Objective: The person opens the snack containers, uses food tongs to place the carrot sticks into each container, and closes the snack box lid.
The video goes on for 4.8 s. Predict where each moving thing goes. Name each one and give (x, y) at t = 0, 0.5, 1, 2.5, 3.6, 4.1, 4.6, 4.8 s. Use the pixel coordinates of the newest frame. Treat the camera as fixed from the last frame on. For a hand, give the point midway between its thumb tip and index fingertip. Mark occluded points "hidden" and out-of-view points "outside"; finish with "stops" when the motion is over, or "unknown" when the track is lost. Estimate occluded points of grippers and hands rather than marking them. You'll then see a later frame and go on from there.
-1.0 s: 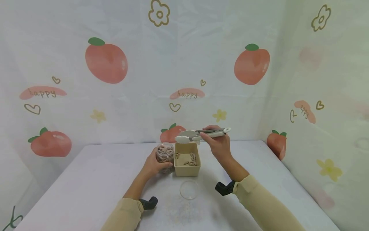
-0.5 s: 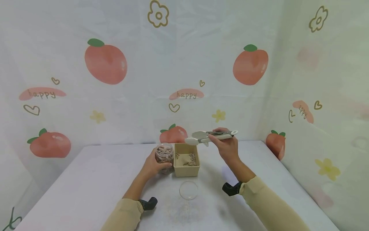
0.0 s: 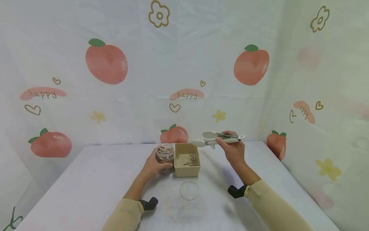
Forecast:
white and steel food tongs: (217, 139) (223, 139) (226, 143) (229, 156) (229, 162) stops
right hand: (218, 137) (223, 138) (226, 141) (238, 159) (236, 166) (237, 166) (236, 165) (234, 163)

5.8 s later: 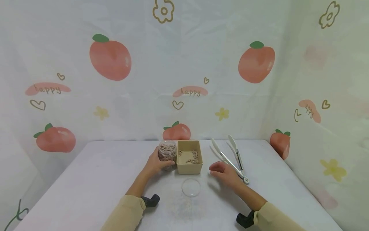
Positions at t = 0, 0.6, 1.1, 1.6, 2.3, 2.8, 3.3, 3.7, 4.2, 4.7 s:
clear round plastic lid: (191, 187) (191, 187) (191, 187) (191, 187) (192, 187) (193, 182) (194, 173) (193, 163) (187, 154) (177, 149)
right hand: (209, 172) (193, 178) (188, 186) (186, 190) (188, 188) (189, 185) (189, 176) (188, 166) (182, 156) (173, 151)

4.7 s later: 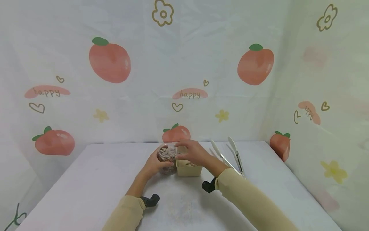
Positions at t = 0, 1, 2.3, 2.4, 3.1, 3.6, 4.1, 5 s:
clear round plastic lid: (176, 151) (167, 150) stops
right hand: (173, 153) (164, 153) stops

